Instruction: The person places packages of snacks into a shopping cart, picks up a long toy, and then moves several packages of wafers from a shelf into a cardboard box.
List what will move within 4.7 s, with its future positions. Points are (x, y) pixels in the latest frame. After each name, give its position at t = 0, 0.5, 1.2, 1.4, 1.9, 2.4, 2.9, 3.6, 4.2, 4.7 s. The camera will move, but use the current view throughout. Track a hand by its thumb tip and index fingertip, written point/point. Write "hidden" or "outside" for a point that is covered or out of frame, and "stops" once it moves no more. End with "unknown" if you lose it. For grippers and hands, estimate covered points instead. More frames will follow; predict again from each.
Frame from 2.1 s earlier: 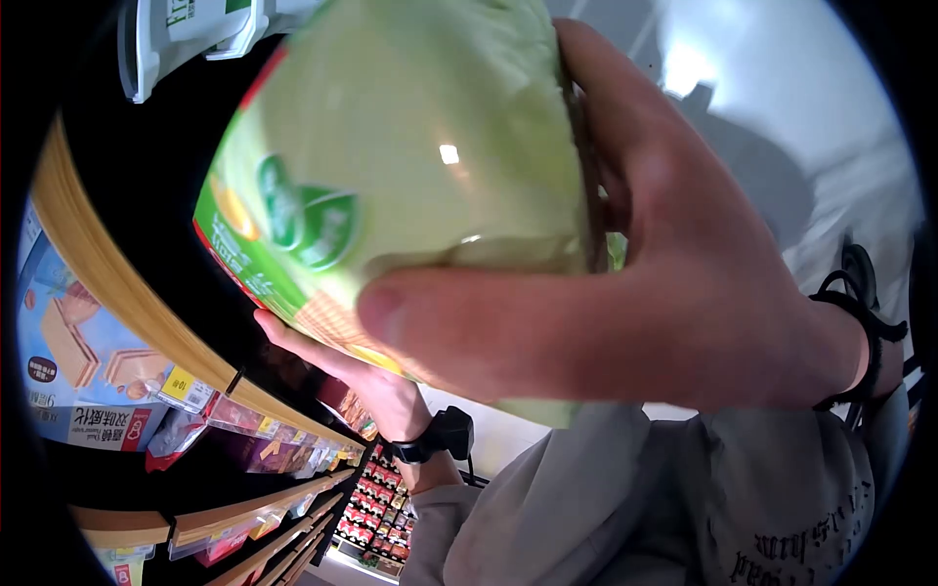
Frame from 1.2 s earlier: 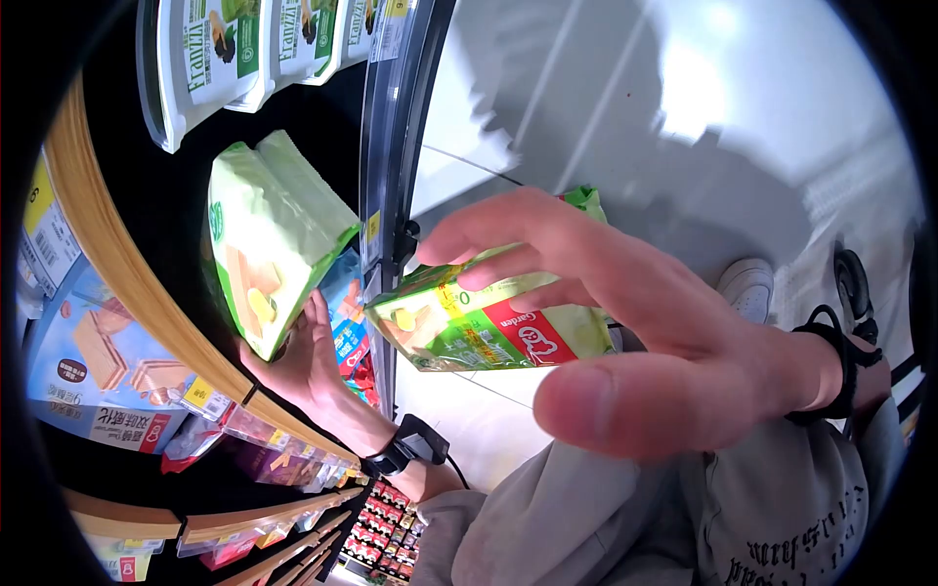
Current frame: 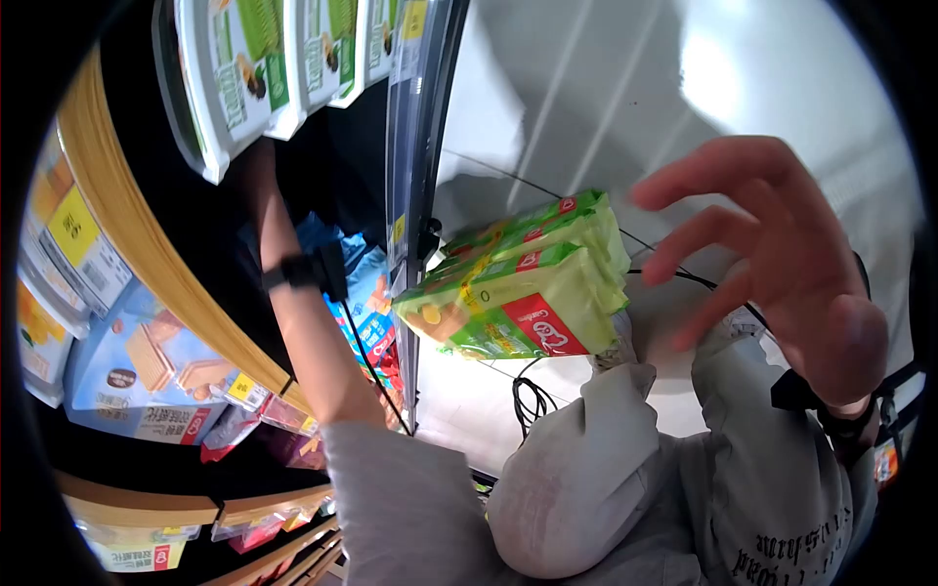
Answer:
left hand: (245, 128)/(233, 129) (256, 121)/(240, 120) (263, 127)/(246, 122) (324, 139)/(303, 120) (549, 546)/(553, 550) outside outside outside unknown
right hand: (867, 311)/(679, 163) (781, 251)/(703, 141) (838, 292)/(743, 225) (758, 339)/(764, 402) (741, 511)/(702, 528) unknown

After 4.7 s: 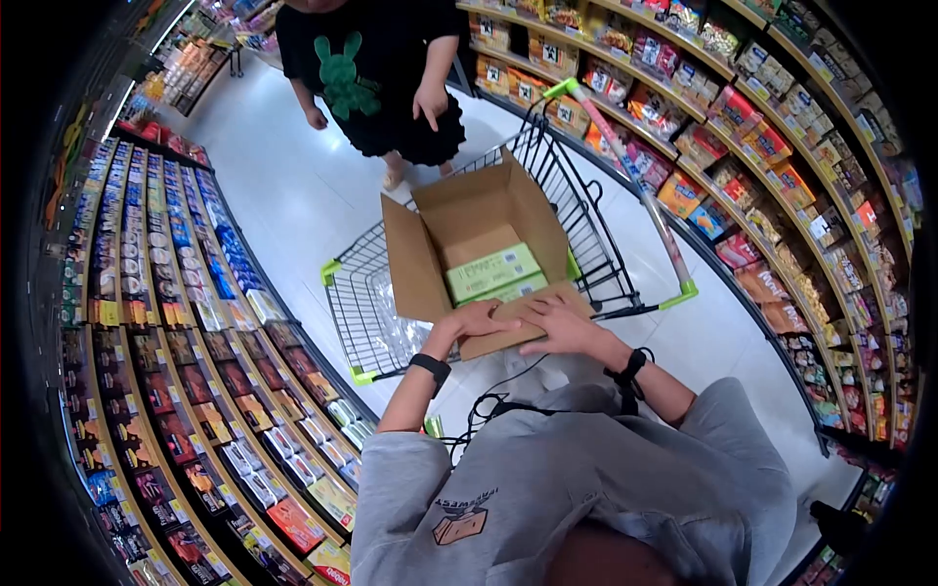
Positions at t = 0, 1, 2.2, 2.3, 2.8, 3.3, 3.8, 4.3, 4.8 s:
green lemon wafer pack: (491, 272) (491, 272) (491, 272) (491, 272) (502, 301) (510, 308) (520, 346) stops
green lemon wafer pack: (509, 293) (509, 293) (509, 293) (509, 293) (509, 293) (509, 293) (520, 304) (530, 314) (539, 323)
open cardboard box: (481, 256) (490, 260) (483, 270) (485, 276) (501, 292) (502, 302) (504, 306) stops
left hand: (517, 324)/(500, 305) (490, 332)/(469, 328) (471, 337)/(457, 322) (472, 351)/(458, 337) (499, 300)/(493, 279) (516, 297)/(519, 293) (538, 326)/(538, 325) (535, 328)/(537, 332) (539, 324)/(547, 315)
right hand: (529, 346)/(521, 308) (543, 347)/(525, 322) (564, 345)/(542, 323) (563, 351)/(541, 328) (568, 375)/(547, 341) (563, 382)/(549, 349) stops

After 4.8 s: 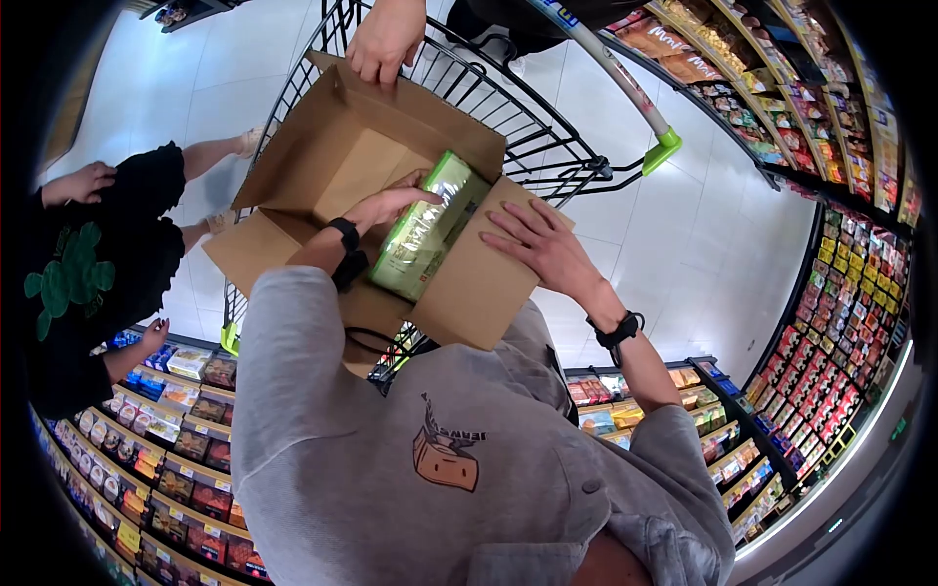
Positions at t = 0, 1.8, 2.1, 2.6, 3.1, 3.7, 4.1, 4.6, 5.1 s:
green lemon wafer pack: (425, 224) (357, 542) (391, 518) (469, 474) (440, 454) (396, 422) (369, 396) (386, 374) (390, 391)
green lemon wafer pack: (457, 231) (364, 564) (406, 572) (456, 517) (423, 491) (374, 427) (362, 403) (368, 378) (366, 368)
open cardboard box: (393, 202) (265, 524) hidden hidden hidden hidden hidden hidden hidden
left hand: (441, 197)/(443, 177) (353, 566)/(330, 544) (374, 530)/(360, 509) (457, 500)/(450, 483) (424, 468)/(422, 457) (388, 425)/(384, 421) (377, 389)/(374, 402) (389, 374)/(378, 383) (391, 384)/(385, 402)
right hand: (523, 260)/(487, 231) (319, 582)/outside (419, 530)/(381, 503) (466, 473)/(439, 456) (435, 456)/(418, 443) (380, 411)/(377, 397) (368, 389)/(358, 386) (368, 369)/(368, 371) (357, 344)/(363, 353)

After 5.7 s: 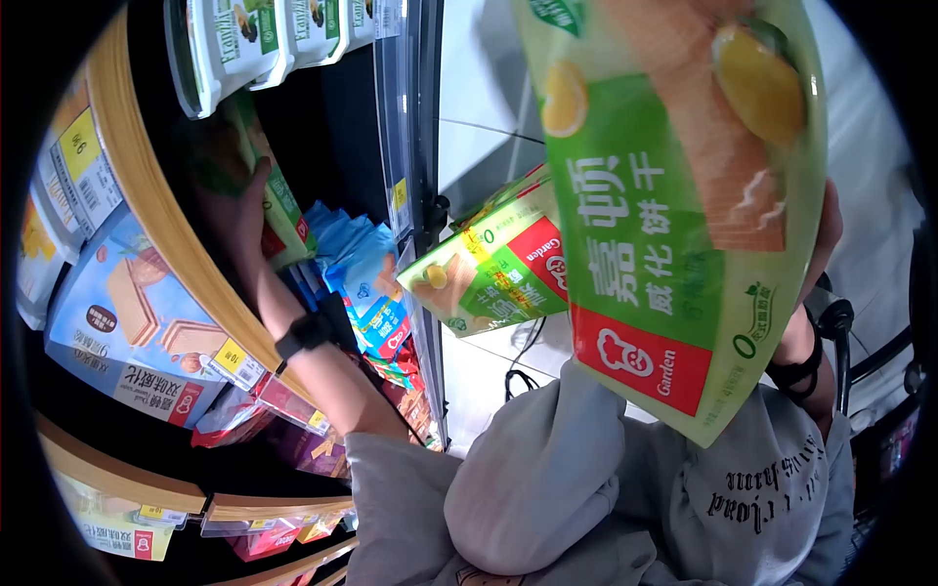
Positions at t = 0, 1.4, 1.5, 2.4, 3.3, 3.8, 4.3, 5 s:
green wafer twin pack with yellow tape: (491, 267) (491, 267) (491, 267) (548, 238) (523, 268) stops
green lemon wafer pack: (252, 179) (227, 134) hidden hidden hidden hidden hidden hidden
green lemon wafer pack: (674, 205) (636, 175) (666, 223) (764, 180) (346, 206) (280, 259) (289, 180) (247, 135)
left hand: (266, 152)/(203, 146) (234, 128)/(200, 135) (252, 99)/(239, 96) (544, 306)/(530, 219) (340, 267)/(279, 226) (319, 311)/(277, 306) (294, 218)/(250, 230) (258, 161)/(214, 171)
right hand: (834, 179)/(761, 136) (796, 154)/(717, 88) (786, 116)/(676, 63) (803, 121)/(744, 98) (744, 425)/(689, 373) (871, 298)/(763, 262) (890, 219)/(779, 201) (846, 171)/(762, 132)

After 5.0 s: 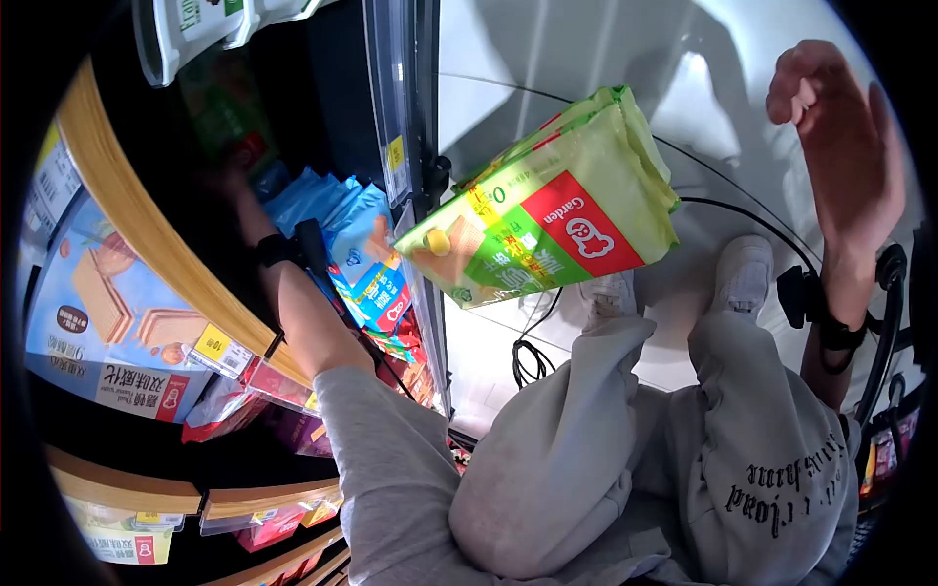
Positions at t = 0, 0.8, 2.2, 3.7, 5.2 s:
green wafer twin pack with yellow tape: (539, 220) (538, 213) (602, 293) (265, 119) (207, 113)
green wafer twin pack with yellow tape: (550, 135) (550, 135) (550, 135) (550, 135) (565, 208)
green lemon wafer pack: (227, 110) (208, 192) (208, 192) hidden hidden
left hand: (239, 134)/(194, 151) (499, 277)/(462, 176) (559, 341)/(522, 236) (251, 106)/(224, 114) (550, 216)/(532, 156)
right hand: (869, 99)/(789, 59) (611, 236)/(623, 115) (651, 328)/(648, 203) (856, 296)/(771, 159) (643, 206)/(620, 126)

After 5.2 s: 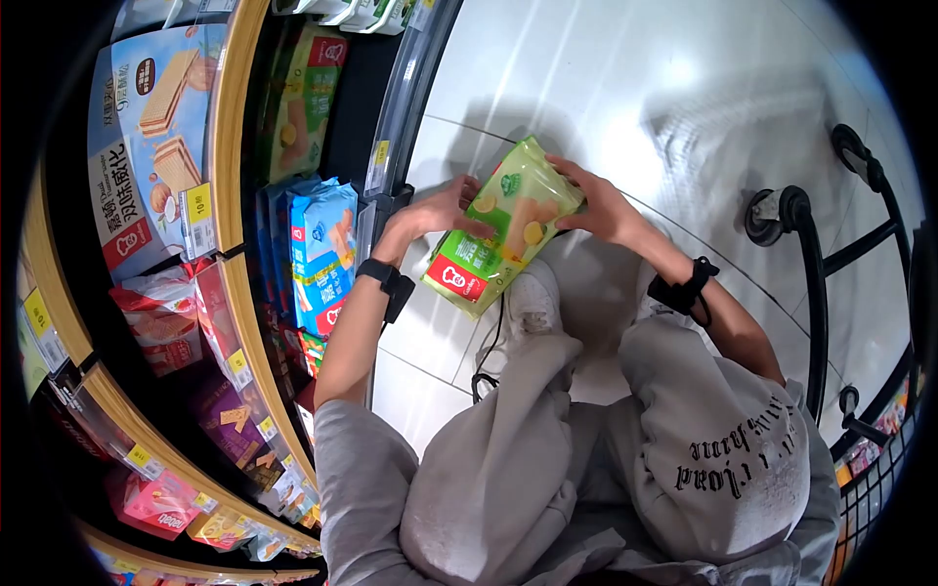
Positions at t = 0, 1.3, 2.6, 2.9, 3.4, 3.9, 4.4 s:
green wafer twin pack with yellow tape: (503, 227) (347, 89) (341, 114) (341, 110) (345, 106) (350, 113) (346, 114)
left hand: (490, 230)/(484, 189) (364, 119)/(300, 59) (336, 90)/(296, 80) (337, 88)/(301, 65) (342, 93)/(304, 75) (352, 91)/(313, 69) (287, 89)/(264, 80)
right hand: (566, 221)/(551, 156) (586, 169)/(579, 128) (581, 165)/(564, 143) (574, 169)/(556, 151) (574, 172)/(554, 164) (579, 170)/(561, 165) (589, 170)/(570, 167)

